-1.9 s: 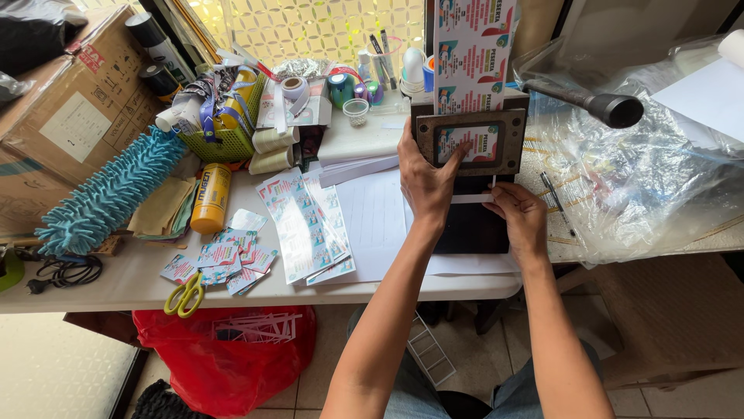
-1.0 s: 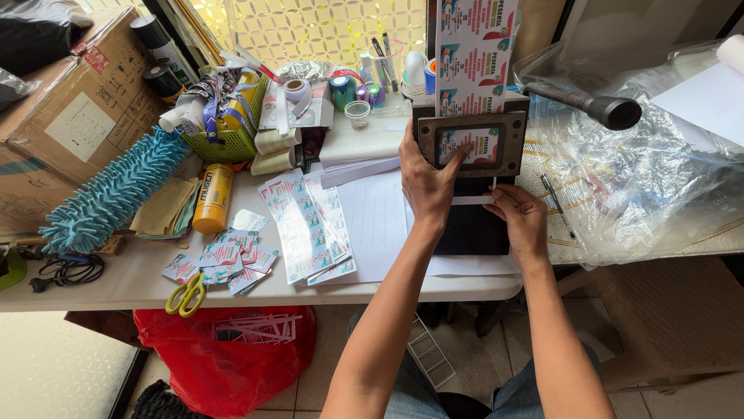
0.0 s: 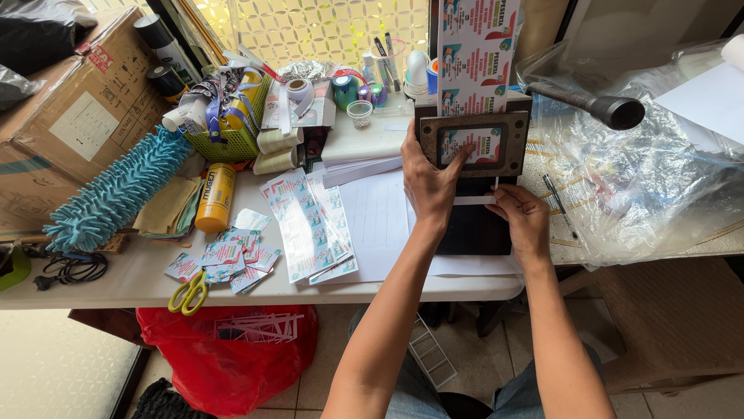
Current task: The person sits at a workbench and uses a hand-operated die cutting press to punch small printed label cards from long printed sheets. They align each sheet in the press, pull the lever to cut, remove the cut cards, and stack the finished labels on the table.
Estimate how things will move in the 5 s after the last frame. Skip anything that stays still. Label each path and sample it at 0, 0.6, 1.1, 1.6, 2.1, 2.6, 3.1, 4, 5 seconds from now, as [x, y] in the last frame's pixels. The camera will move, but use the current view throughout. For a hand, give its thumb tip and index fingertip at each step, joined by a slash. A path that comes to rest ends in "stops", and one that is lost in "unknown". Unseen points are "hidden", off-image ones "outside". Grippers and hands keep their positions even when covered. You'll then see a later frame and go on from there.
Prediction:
long printed label strip: [474, 90] [487, 99] [500, 91] [492, 97] [480, 116] [467, 129] [467, 129] [467, 129] [474, 132]
black press lever: [589, 104] [589, 104] [589, 104] [540, 234] [585, 95] stops
small printed label card: hidden hidden hidden [487, 142] [482, 140] [478, 139] [450, 183] hidden [244, 235]
left hand: [474, 149]/[416, 120] [483, 159]/[423, 129] [493, 143]/[438, 116] [483, 144]/[429, 117] [483, 143]/[427, 115] [478, 172]/[421, 133] [452, 191]/[432, 167] [459, 190]/[427, 163] [452, 186]/[422, 173]
right hand: [499, 195]/[494, 190] [509, 205]/[504, 199] [672, 65]/[607, 111] [509, 304]/[525, 307] [494, 185]/[502, 171] [492, 158]/[494, 123] [465, 187]/[461, 176] [487, 202]/[485, 200] [499, 193]/[498, 195]

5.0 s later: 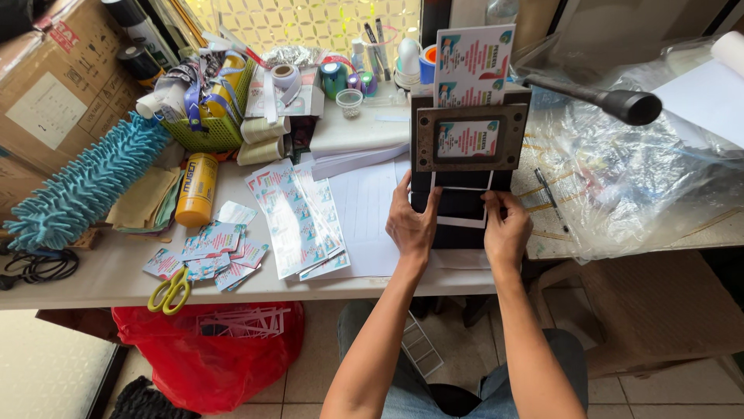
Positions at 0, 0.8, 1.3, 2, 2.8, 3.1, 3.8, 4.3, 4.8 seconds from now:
black press lever: [595, 97] [595, 97] [595, 97] [595, 97] [595, 97] [595, 97] [595, 97] [595, 97] [514, 239]
left hand: [440, 187]/[408, 172] [441, 187]/[409, 173] [442, 187]/[409, 173] [441, 189]/[409, 175] [422, 177]/[402, 168] [470, 136]/[402, 115] [464, 136]/[405, 110] stops
right hand: [489, 194]/[488, 197] [488, 192]/[486, 196] [488, 192]/[485, 198] [488, 192]/[484, 199] [487, 189]/[485, 195] [486, 189]/[484, 195] [486, 191]/[483, 197] [719, 85]/[608, 81] [466, 315]/[483, 318]

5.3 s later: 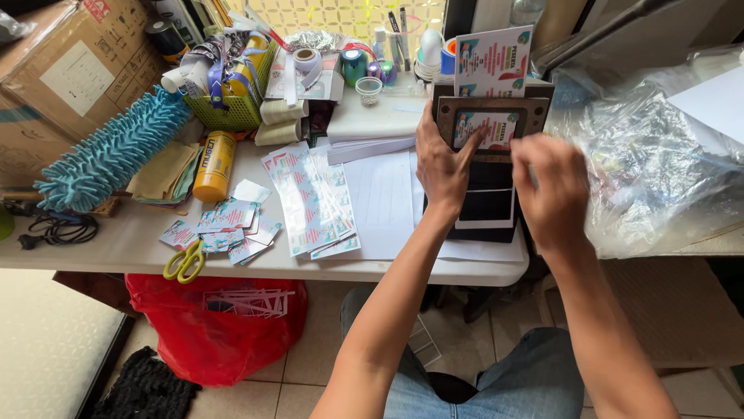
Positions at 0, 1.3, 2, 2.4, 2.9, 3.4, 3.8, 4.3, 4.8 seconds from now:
long printed label strip: [486, 119] [484, 149] [484, 149] [484, 149] [481, 151] stops
small printed label card: [486, 130] [489, 126] [266, 223] stops
left hand: [485, 128]/[429, 99] [457, 185]/[425, 152] [458, 188]/[424, 155] [458, 187]/[426, 156] [453, 190]/[422, 158] [444, 193]/[438, 172] stops
right hand: [512, 154]/[520, 147] [495, 143]/[506, 138] [286, 246]/[286, 218] [499, 201]/[494, 199] stops

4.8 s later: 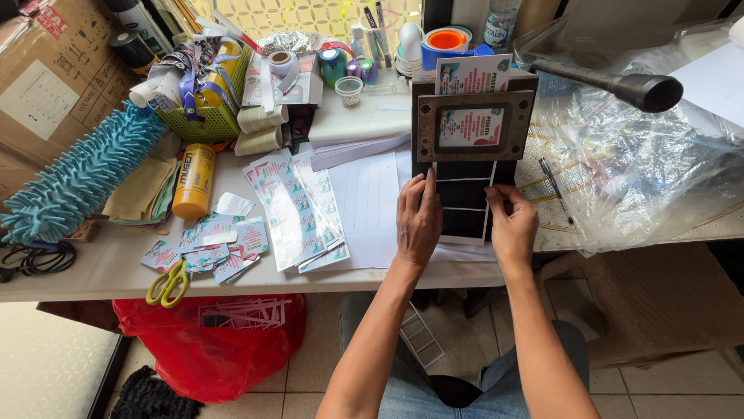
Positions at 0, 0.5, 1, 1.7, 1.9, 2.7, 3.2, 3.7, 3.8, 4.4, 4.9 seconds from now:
left hand: [435, 196]/[432, 169] [436, 195]/[433, 170] [437, 195]/[434, 170] [437, 195]/[434, 170] [437, 196]/[435, 170] [437, 196]/[434, 171] [436, 197]/[433, 172] [435, 197]/[432, 171] [435, 196]/[432, 171] [438, 199]/[428, 171] [422, 165]/[379, 142]

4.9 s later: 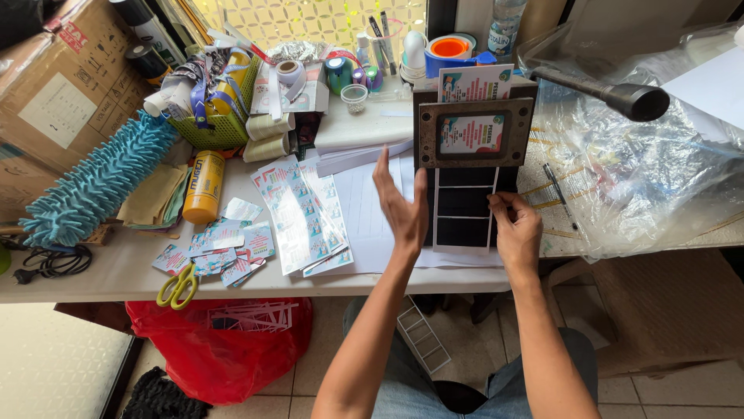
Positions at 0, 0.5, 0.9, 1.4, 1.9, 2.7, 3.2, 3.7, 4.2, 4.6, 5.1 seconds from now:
long printed label strip: [468, 156] [470, 156] [469, 155] [469, 155] [468, 158] [469, 156] [476, 156] [476, 165] [470, 175] [472, 176] [476, 177]
black press lever: [602, 92] [602, 92] [602, 92] [602, 92] [602, 92] [550, 188] [570, 175] [625, 82] stops
small printed label card: hidden hidden hidden hidden hidden [472, 132] [480, 133] [479, 131] [452, 202] [210, 249] [215, 237]
left hand: [425, 171]/[382, 149] [470, 143]/[409, 99] [469, 144]/[408, 100] [469, 144]/[410, 100] [469, 141]/[409, 100] [462, 137]/[406, 97] [478, 140]/[414, 97] [475, 144]/[416, 102] [437, 214]/[429, 195] [221, 247]/[218, 248] [379, 221]/[372, 205]
right hand: [491, 198]/[491, 197] [490, 197]/[490, 199] [491, 197]/[489, 197] [490, 197]/[489, 198] [545, 176]/[526, 197] [552, 292]/[547, 293] [616, 254]/[580, 256] [493, 155]/[503, 122] [479, 201]/[482, 195] [505, 233]/[499, 224] [491, 212]/[484, 211]

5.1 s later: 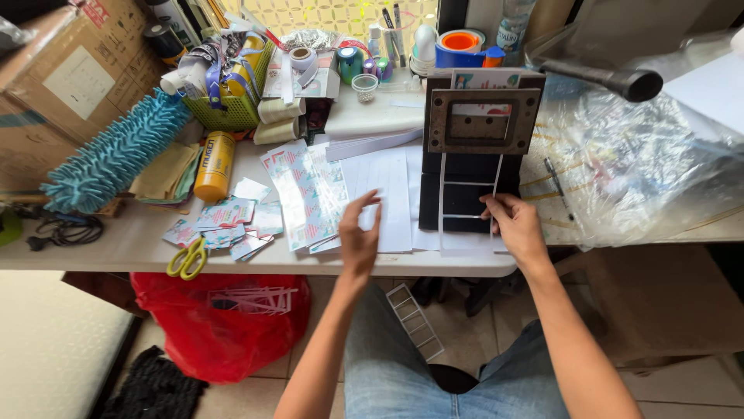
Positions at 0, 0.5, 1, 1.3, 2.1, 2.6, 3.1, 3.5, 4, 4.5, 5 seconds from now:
left hand: [382, 206]/[376, 190] [465, 126]/[420, 91] [463, 123]/[426, 93] [467, 128]/[426, 93] [462, 127]/[427, 96] stops
right hand: [487, 202]/[480, 202] [491, 220]/[483, 219] [500, 178]/[490, 183] stops

